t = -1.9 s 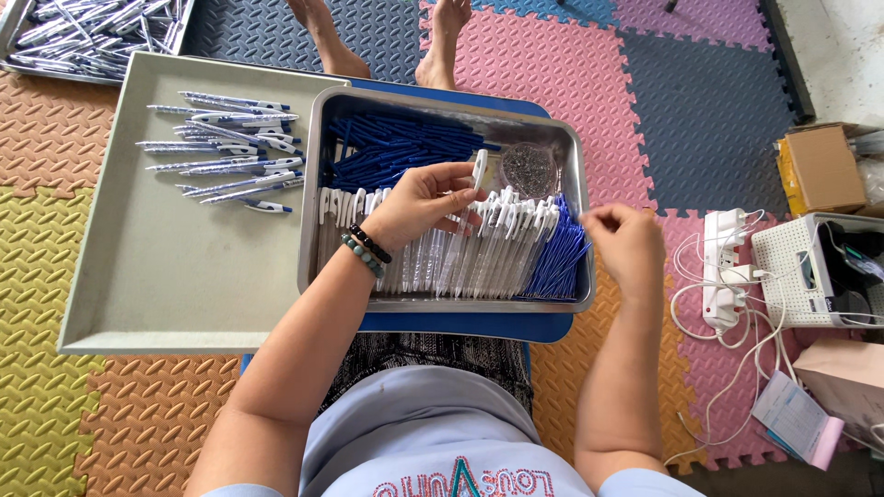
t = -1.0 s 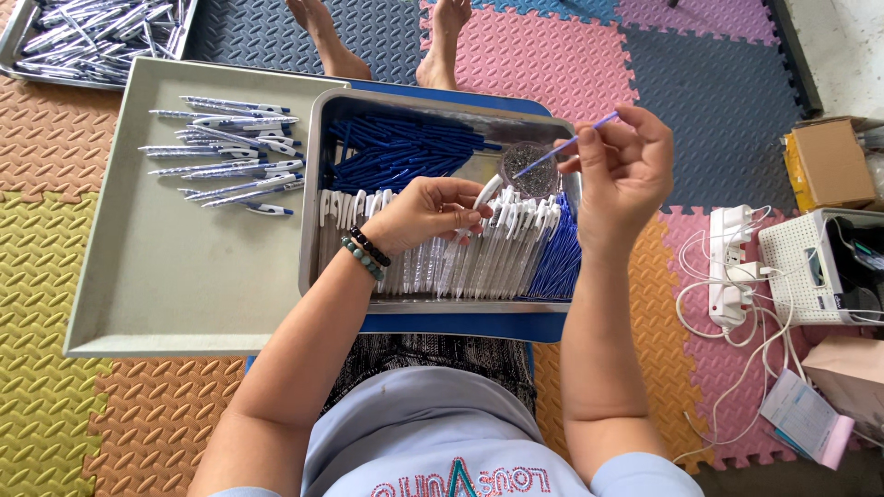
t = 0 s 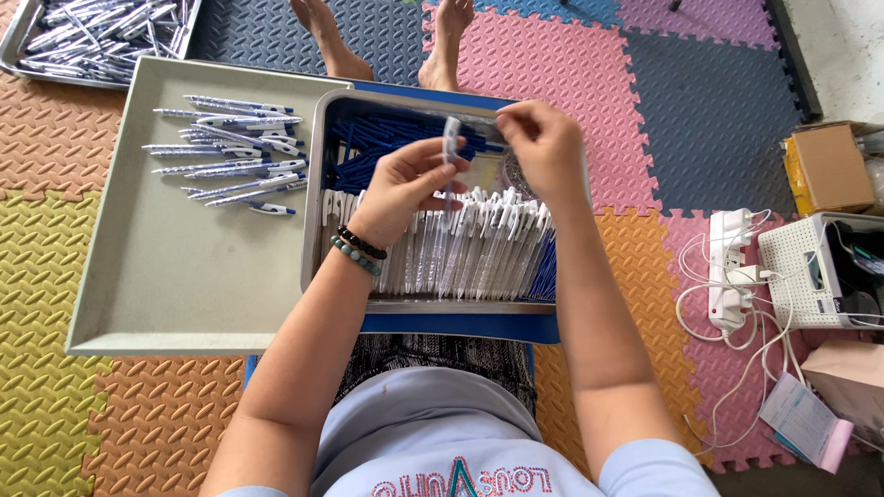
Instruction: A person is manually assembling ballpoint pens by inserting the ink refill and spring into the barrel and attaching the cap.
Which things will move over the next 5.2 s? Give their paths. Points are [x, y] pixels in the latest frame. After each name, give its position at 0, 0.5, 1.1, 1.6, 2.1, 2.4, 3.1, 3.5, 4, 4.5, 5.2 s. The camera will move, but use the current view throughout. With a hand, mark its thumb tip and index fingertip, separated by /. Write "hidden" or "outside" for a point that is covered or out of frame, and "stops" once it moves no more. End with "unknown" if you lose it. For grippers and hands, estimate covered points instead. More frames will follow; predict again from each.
clear pen barrel with white clip: [449, 168] [440, 164] [455, 180] [458, 183] [463, 186] [464, 185] [464, 184] [465, 184] [466, 183] [362, 125] hidden
dark blue pen plunger: hidden hidden [488, 126] [492, 122] [490, 137] [488, 139] [478, 145] hidden hidden hidden hidden
left hand: [456, 168]/[460, 142] [448, 161]/[450, 136] [464, 182]/[470, 164] [470, 187]/[475, 169] [470, 191]/[480, 172] [474, 191]/[477, 165] [471, 189]/[475, 164] [470, 191]/[474, 165] [473, 190]/[476, 165] [350, 140]/[371, 103] [435, 205]/[434, 200]
right hand: [497, 121]/[497, 118] [465, 149]/[464, 142] [486, 121]/[498, 103] [495, 113]/[507, 96] [491, 122]/[494, 109] [488, 129]/[491, 114] [485, 141]/[486, 136] [483, 139]/[486, 140] [485, 138]/[488, 136] [528, 137]/[531, 128] [507, 179]/[506, 178]

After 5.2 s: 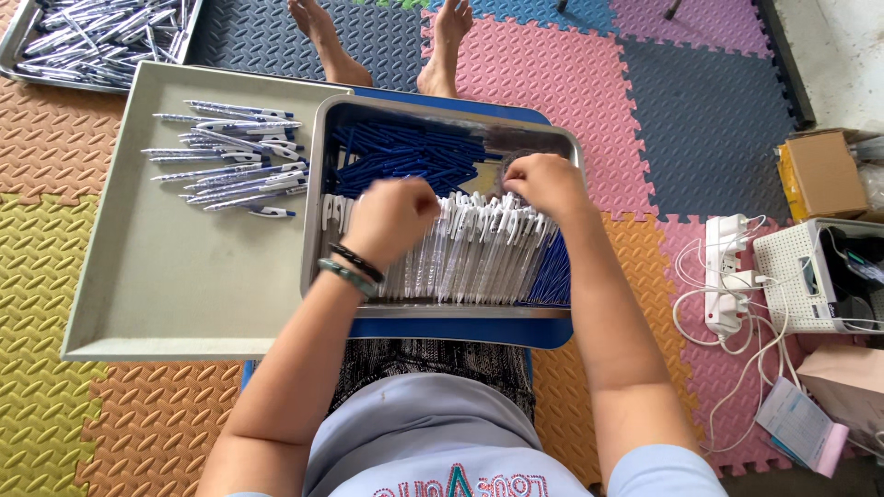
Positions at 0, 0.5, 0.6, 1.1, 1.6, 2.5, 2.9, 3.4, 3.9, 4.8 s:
clear pen barrel with white clip: hidden hidden hidden hidden [457, 187] [469, 196] [473, 198] stops
small metal spring: hidden hidden hidden hidden [519, 150] [516, 146] [493, 157] [492, 163] hidden hidden
left hand: [434, 212]/[434, 207] [449, 240]/[435, 234] [448, 241]/[434, 236] [444, 235]/[433, 227] [465, 192]/[466, 177] [479, 198]/[477, 180] [482, 204]/[482, 183] stops
right hand: [506, 186]/[505, 184] [498, 193]/[499, 185] [493, 164]/[492, 159] [508, 167]/[504, 159] [524, 159]/[525, 147] [520, 136]/[528, 127] [500, 144]/[511, 137] [495, 159]/[504, 154] [500, 171]/[504, 165] [555, 249]/[562, 250]

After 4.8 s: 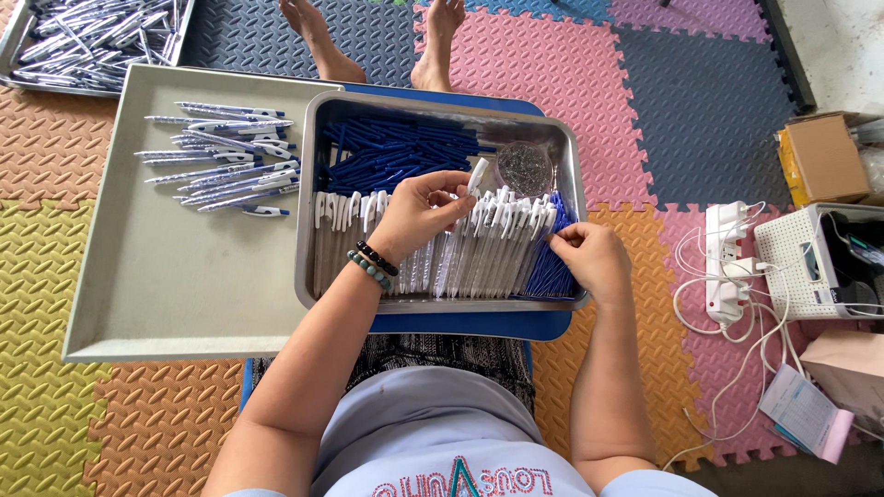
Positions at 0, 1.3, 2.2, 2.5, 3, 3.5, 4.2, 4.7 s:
clear pen barrel with white clip: [468, 197] [467, 198] [456, 185] [454, 184] [464, 197] [466, 202] [461, 210] [448, 213]
thin blue ink refill: [551, 240] [489, 160] hidden hidden hidden hidden hidden hidden
dark blue pen plunger: hidden hidden hidden [468, 132] [489, 132] [497, 133] [480, 150] [460, 161]
left hand: [475, 203]/[474, 180] [480, 204]/[479, 178] [468, 189]/[463, 168] [461, 193]/[463, 164] [468, 209]/[470, 174] [469, 212]/[476, 182] [468, 221]/[471, 186] [456, 226]/[459, 195]
right hand: [550, 241]/[557, 241] [501, 138]/[490, 139] [482, 151]/[483, 142] [471, 148]/[464, 123] [490, 132]/[498, 104] [497, 130]/[505, 106] [481, 146]/[486, 123] [456, 155]/[462, 138]

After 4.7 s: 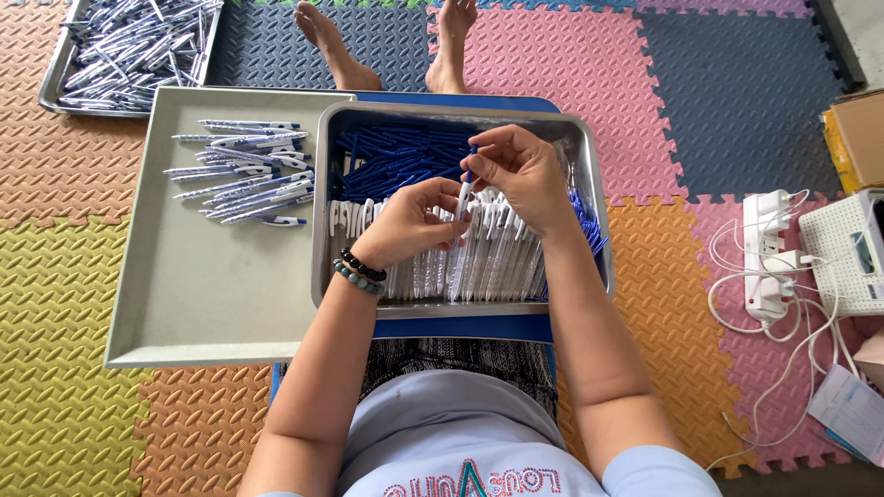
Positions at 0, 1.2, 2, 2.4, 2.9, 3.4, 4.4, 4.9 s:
left hand: [468, 229]/[471, 198] [473, 219]/[473, 188] [467, 211]/[468, 182] [466, 215]/[469, 182] stops
right hand: [465, 159]/[471, 141] [475, 144]/[478, 135] [470, 161]/[471, 154] [476, 169]/[481, 166] stops

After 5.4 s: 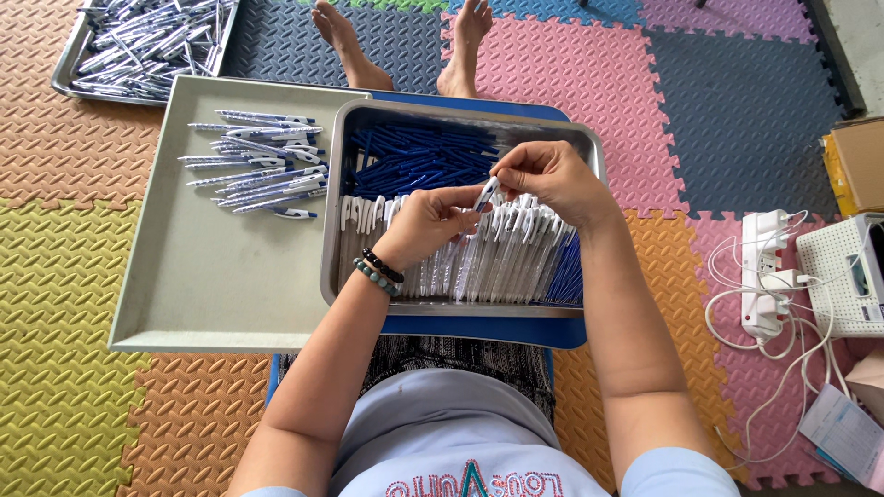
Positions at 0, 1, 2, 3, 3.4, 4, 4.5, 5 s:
right hand: [492, 175]/[496, 171] [493, 154]/[496, 159] [505, 146]/[507, 147] [496, 156]/[500, 156] [495, 159]/[497, 161] [497, 162]/[497, 160] [494, 156]/[502, 163] [495, 163]/[503, 165]

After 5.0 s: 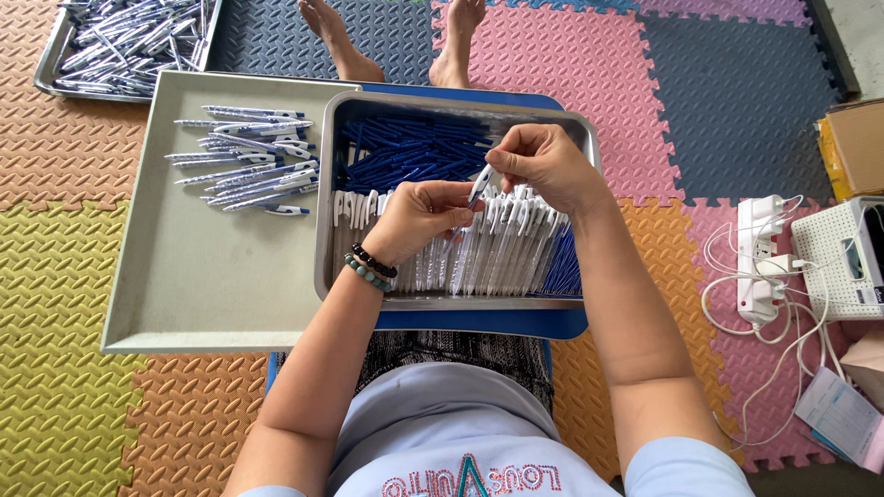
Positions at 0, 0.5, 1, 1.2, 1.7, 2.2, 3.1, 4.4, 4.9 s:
clear pen barrel with white clip: [470, 203] [470, 204] [463, 195] [383, 149] [271, 162] [255, 180] stops
clear pen barrel with white clip: hidden hidden hidden hidden hidden hidden [446, 187] [464, 197] [467, 200]
small metal spring: hidden hidden hidden hidden hidden hidden [554, 148] [489, 153] hidden
left hand: [474, 217]/[478, 184] [472, 218]/[476, 186] [466, 209]/[471, 173] [380, 166]/[381, 132] [266, 166]/[259, 139] [436, 231]/[415, 201] [451, 187]/[453, 170] [472, 201]/[478, 171] [476, 204]/[482, 173]
right hand: [487, 157]/[496, 158] [484, 153]/[499, 166] [507, 144]/[505, 145] [558, 139]/[553, 136] [580, 184]/[583, 178] [551, 165]/[552, 153] [551, 149]/[554, 140] [492, 152]/[504, 134] [482, 173]/[487, 148]

